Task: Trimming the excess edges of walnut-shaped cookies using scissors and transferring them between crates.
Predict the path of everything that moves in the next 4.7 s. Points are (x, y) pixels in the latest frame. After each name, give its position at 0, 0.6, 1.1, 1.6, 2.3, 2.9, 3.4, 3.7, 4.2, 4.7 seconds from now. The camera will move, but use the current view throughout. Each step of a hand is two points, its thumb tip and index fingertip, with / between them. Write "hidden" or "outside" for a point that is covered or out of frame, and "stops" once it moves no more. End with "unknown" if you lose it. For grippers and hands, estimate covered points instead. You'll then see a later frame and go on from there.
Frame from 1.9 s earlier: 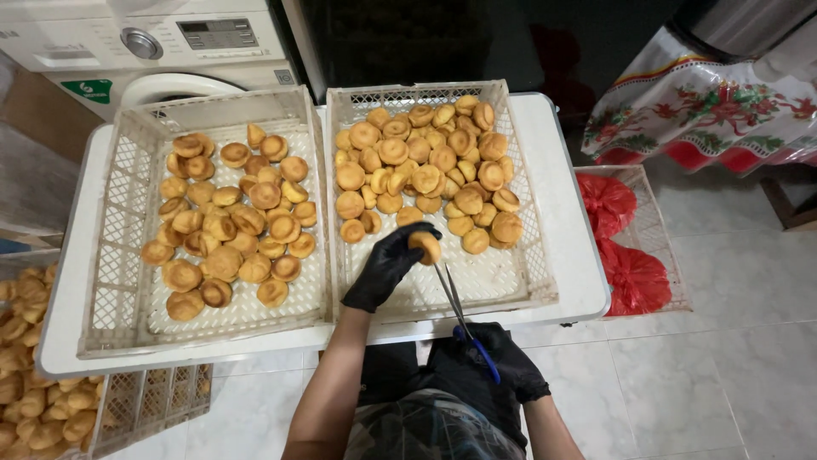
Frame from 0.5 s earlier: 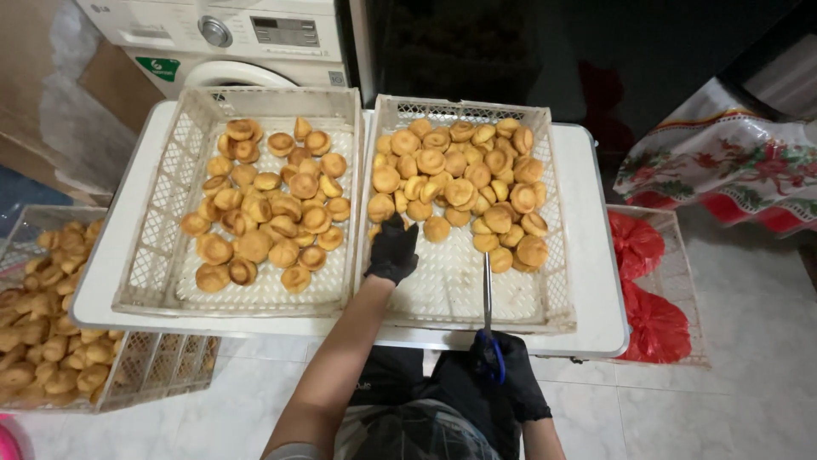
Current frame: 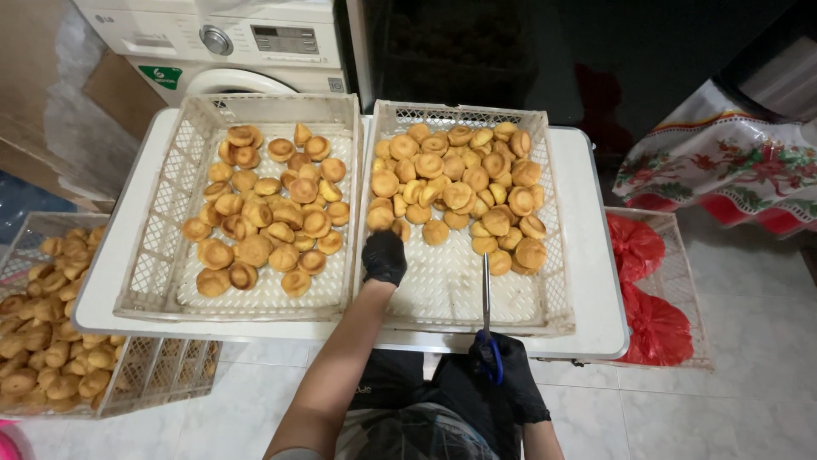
blue-handled scissors: (486, 323) (489, 322) (471, 334) (461, 336) (471, 334) (522, 324) (522, 321) (526, 321) (481, 330) (480, 331)
golden walnut-shaped cookie: hidden (453, 255) (440, 260) (434, 259) (442, 281) (265, 299) stops
golden walnut-shaped cookie: (530, 253) (530, 253) (530, 253) (530, 253) (530, 253) (525, 250) (521, 248) (519, 247) (463, 243) (464, 258)
left hand: (393, 245)/(393, 244) (466, 273)/(461, 245) (445, 277)/(438, 242) (439, 276)/(432, 240) (441, 293)/(444, 265) (525, 284)/(543, 255) (529, 277)/(538, 257) (525, 254)/(529, 232) (461, 240)/(460, 218) (465, 259)/(468, 232)
right hand: (474, 343)/(476, 350) (477, 341)/(480, 343) (469, 359)/(466, 343) (464, 368)/(462, 346) (464, 356)/(460, 353) (503, 344)/(499, 349) (507, 339)/(502, 346) (511, 339)/(507, 344) (478, 355)/(473, 353) (473, 355)/(471, 355)

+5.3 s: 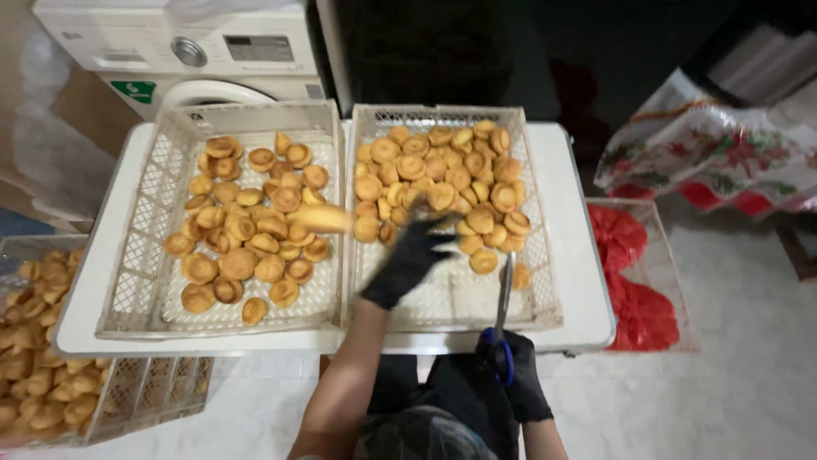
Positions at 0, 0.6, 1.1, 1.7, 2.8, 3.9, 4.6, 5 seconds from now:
blue-handled scissors: (500, 323) (518, 318) (506, 317) (465, 334) (441, 338) (458, 337) (465, 327) (464, 325)
golden walnut-shaped cookie: (517, 276) (502, 298) (466, 271) (409, 251) (400, 255) (413, 278) (211, 317) (211, 317)
left hand: (445, 255)/(425, 211) (498, 299)/(513, 285) (475, 263)/(479, 245) (411, 252)/(406, 227) (396, 253)/(395, 235) (406, 273)/(409, 252) (391, 242)/(395, 228) (393, 244)/(400, 232)
right hand: (486, 344)/(482, 345) (503, 336)/(497, 342) (488, 334)/(487, 344) (456, 360)/(462, 355) (440, 368)/(434, 360) (449, 366)/(450, 361) (450, 355)/(461, 361) (449, 355)/(454, 353)

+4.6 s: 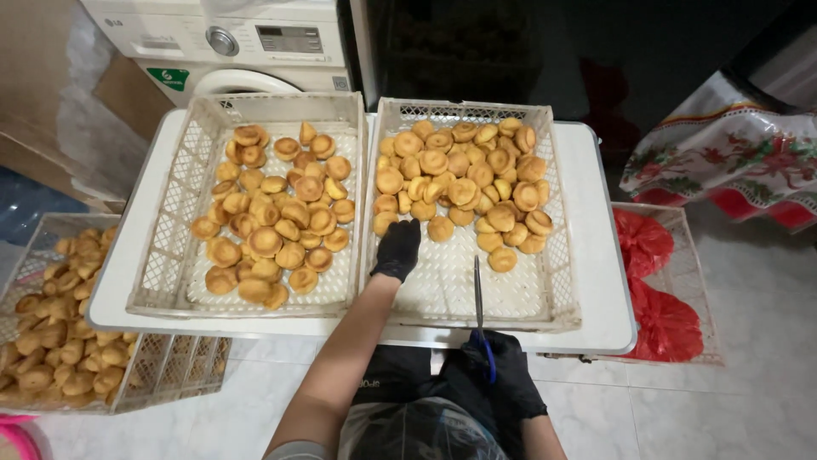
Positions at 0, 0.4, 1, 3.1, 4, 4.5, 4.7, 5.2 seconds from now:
blue-handled scissors: (480, 321) (480, 319) (488, 322) (476, 319) (523, 309) (517, 314) (494, 328) (483, 334)
golden walnut-shaped cookie: hidden hidden (448, 240) (281, 259) (197, 255) stops
golden walnut-shaped cookie: (502, 258) (502, 258) (502, 258) (502, 258) (491, 251) (484, 246) (464, 246) (459, 253)
left hand: (410, 234)/(414, 220) (412, 236)/(419, 224) (454, 252)/(446, 218) (419, 259)/(402, 218) (517, 258)/(514, 255) (487, 248)/(487, 225) (462, 245)/(466, 221) (457, 256)/(466, 232)
right hand: (464, 348)/(474, 354) (463, 348)/(468, 346) (478, 345)/(474, 343) (465, 337)/(469, 351) (503, 330)/(504, 334) (499, 335)/(504, 340) (490, 352)/(486, 348) (489, 367)/(486, 341)

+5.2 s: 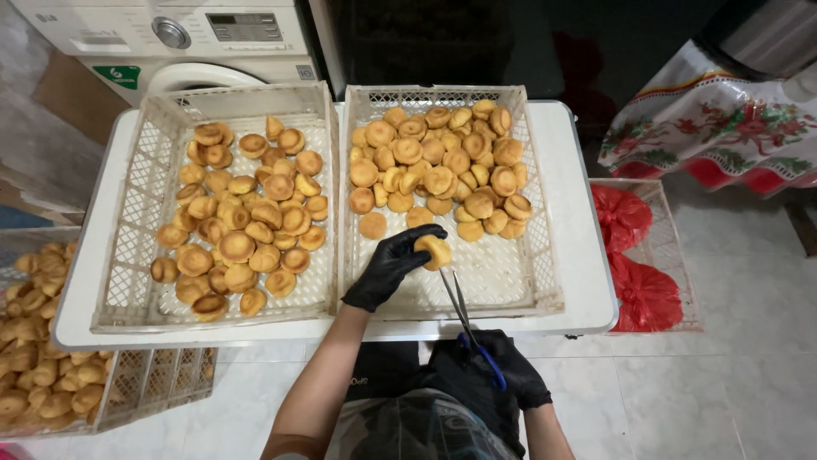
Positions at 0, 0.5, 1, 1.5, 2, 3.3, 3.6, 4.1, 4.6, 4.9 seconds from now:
blue-handled scissors: (466, 327) (460, 320) (462, 314) (459, 311) (462, 309) (452, 328) (449, 327) (444, 327) (462, 315) (467, 310)
golden walnut-shaped cookie: (433, 252) (427, 272) (399, 246) (294, 189) hidden hidden hidden hidden hidden hidden
golden walnut-shaped cookie: (373, 225) (373, 225) (373, 225) hidden hidden (412, 246) (430, 274) (420, 272) (321, 237) hidden
left hand: (431, 255)/(439, 229) (424, 273)/(424, 245) (400, 222)/(408, 201) (339, 202)/(357, 190) (384, 238)/(383, 225) (412, 251)/(412, 221) (430, 276)/(439, 253) (422, 275)/(428, 251) (367, 239)/(354, 197) (436, 246)/(442, 215)
right hand: (473, 361)/(470, 334) (463, 362)/(463, 341) (461, 352)/(457, 344) (454, 330)/(458, 346) (455, 338)/(463, 345) (454, 357)/(453, 333) (437, 353)/(435, 344) (438, 350)/(434, 346) (458, 354)/(454, 341) (457, 338)/(459, 339)

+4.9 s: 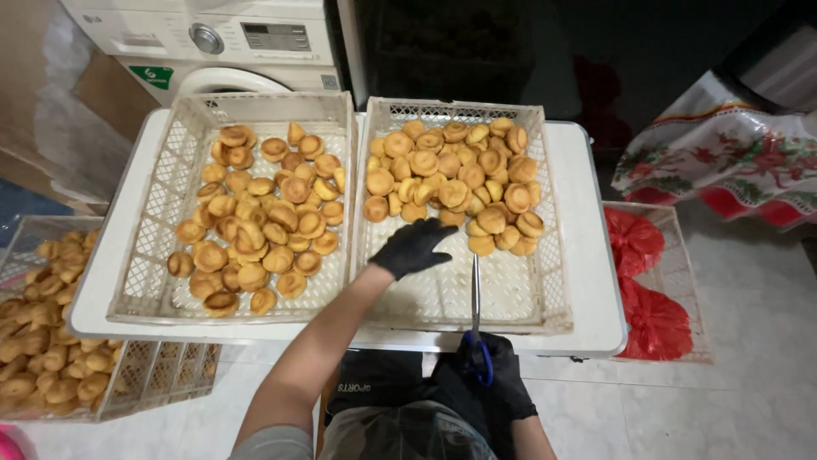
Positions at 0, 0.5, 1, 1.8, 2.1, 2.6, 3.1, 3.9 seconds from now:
blue-handled scissors: (476, 323) (478, 322) (471, 332) (457, 336) (469, 332) (474, 323) (477, 317) (480, 318)
golden walnut-shaped cookie: (434, 234) (437, 240) (436, 248) (444, 283) (411, 260) hidden hidden hidden
golden walnut-shaped cookie: hidden hidden hidden hidden hidden hidden (388, 246) (372, 261)
left hand: (449, 258)/(456, 227) (435, 245)/(446, 220) (440, 249)/(441, 225) (445, 289)/(455, 266) (418, 268)/(414, 237) (444, 205)/(436, 156) (411, 211)/(411, 180) (443, 254)/(452, 229)
right hand: (465, 351)/(466, 351) (466, 345)/(472, 351) (471, 361)/(473, 337) (449, 358)/(449, 358) (462, 352)/(461, 356) (465, 349)/(466, 352) (462, 335)/(463, 340) (465, 338)/(470, 342)

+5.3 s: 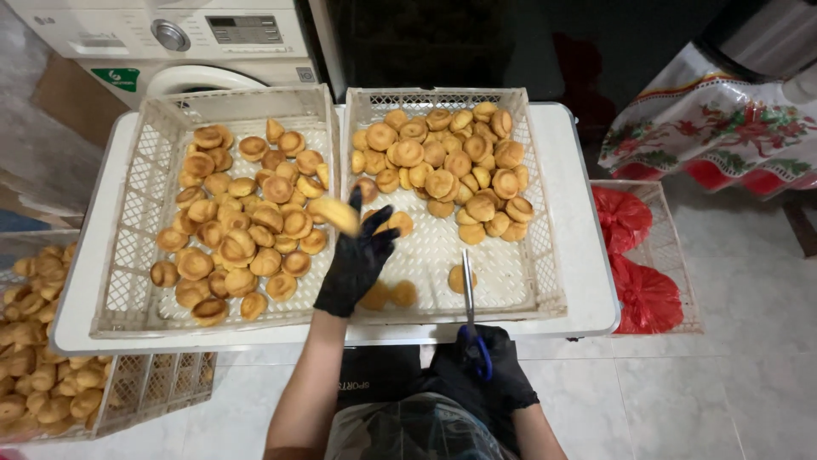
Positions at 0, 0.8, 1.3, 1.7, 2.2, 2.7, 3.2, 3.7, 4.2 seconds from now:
blue-handled scissors: (470, 318) (466, 312) (464, 313) (465, 313) (447, 329) (446, 332) (443, 331) (457, 321) (449, 319)
golden walnut-shaped cookie: (400, 224) (419, 255) (415, 252) (414, 255) (406, 254) (418, 272) (425, 284) (408, 267) hidden
left hand: (392, 247)/(369, 200) (415, 268)/(426, 244) (408, 250)/(418, 227) (414, 263)/(412, 229) (415, 272)/(399, 235) (424, 288)/(422, 259) (432, 306)/(425, 257) (411, 278)/(403, 262) (411, 312)/(413, 285)
right hand: (460, 345)/(462, 345) (458, 337)/(465, 340) (449, 339)/(453, 338) (453, 337)/(462, 346) (447, 358)/(439, 343) (446, 361)/(447, 340) (442, 354)/(439, 339) (453, 346)/(453, 344) (442, 342)/(448, 351)

